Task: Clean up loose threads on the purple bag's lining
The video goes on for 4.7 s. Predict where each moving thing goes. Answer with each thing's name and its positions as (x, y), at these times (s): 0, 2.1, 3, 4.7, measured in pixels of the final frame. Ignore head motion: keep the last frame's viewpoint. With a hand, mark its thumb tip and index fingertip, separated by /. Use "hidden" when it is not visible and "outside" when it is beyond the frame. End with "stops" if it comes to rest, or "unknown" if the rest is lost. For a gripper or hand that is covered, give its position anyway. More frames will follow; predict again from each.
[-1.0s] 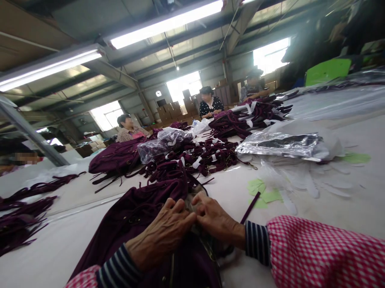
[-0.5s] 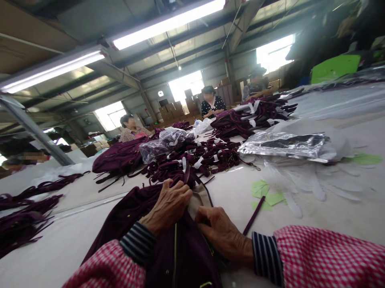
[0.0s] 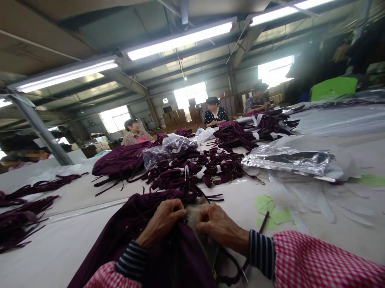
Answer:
purple bag with beige lining: (153, 244) (161, 209) (150, 209) (159, 251)
left hand: (186, 210)/(183, 217) (178, 215)/(182, 216) (203, 179)/(210, 176) unknown
right hand: (202, 229)/(202, 230) (188, 221)/(189, 219) (183, 221)/(183, 221) (191, 221)/(191, 223)

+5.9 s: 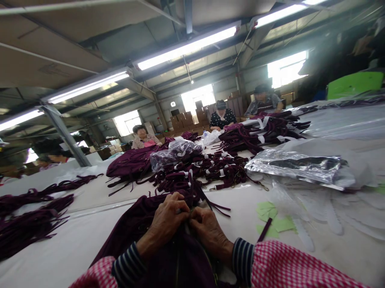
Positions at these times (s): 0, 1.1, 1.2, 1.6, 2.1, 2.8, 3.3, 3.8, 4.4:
purple bag with beige lining: (161, 246) (143, 235) (143, 236) (143, 245) (144, 238) (146, 234) (148, 235) (149, 251) (161, 250)
purple strap bundle with white band: (188, 186) (173, 183) (175, 183) (176, 184) (178, 183) (180, 182) (181, 183) (177, 205) (184, 183)
right hand: (192, 223)/(191, 224) (189, 195)/(196, 196) (191, 195)/(197, 196) (193, 202)/(199, 208) (186, 209)/(193, 214) (186, 209)/(193, 213) (186, 211)/(194, 216) (199, 202)/(193, 199) (204, 192)/(204, 194)

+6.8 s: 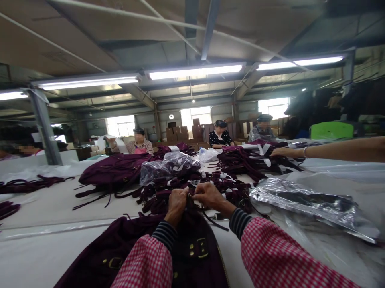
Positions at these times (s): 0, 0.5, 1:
purple bag with beige lining: (150, 252) (142, 270) outside
right hand: (193, 199)/(195, 199) (220, 245)/(224, 243) outside

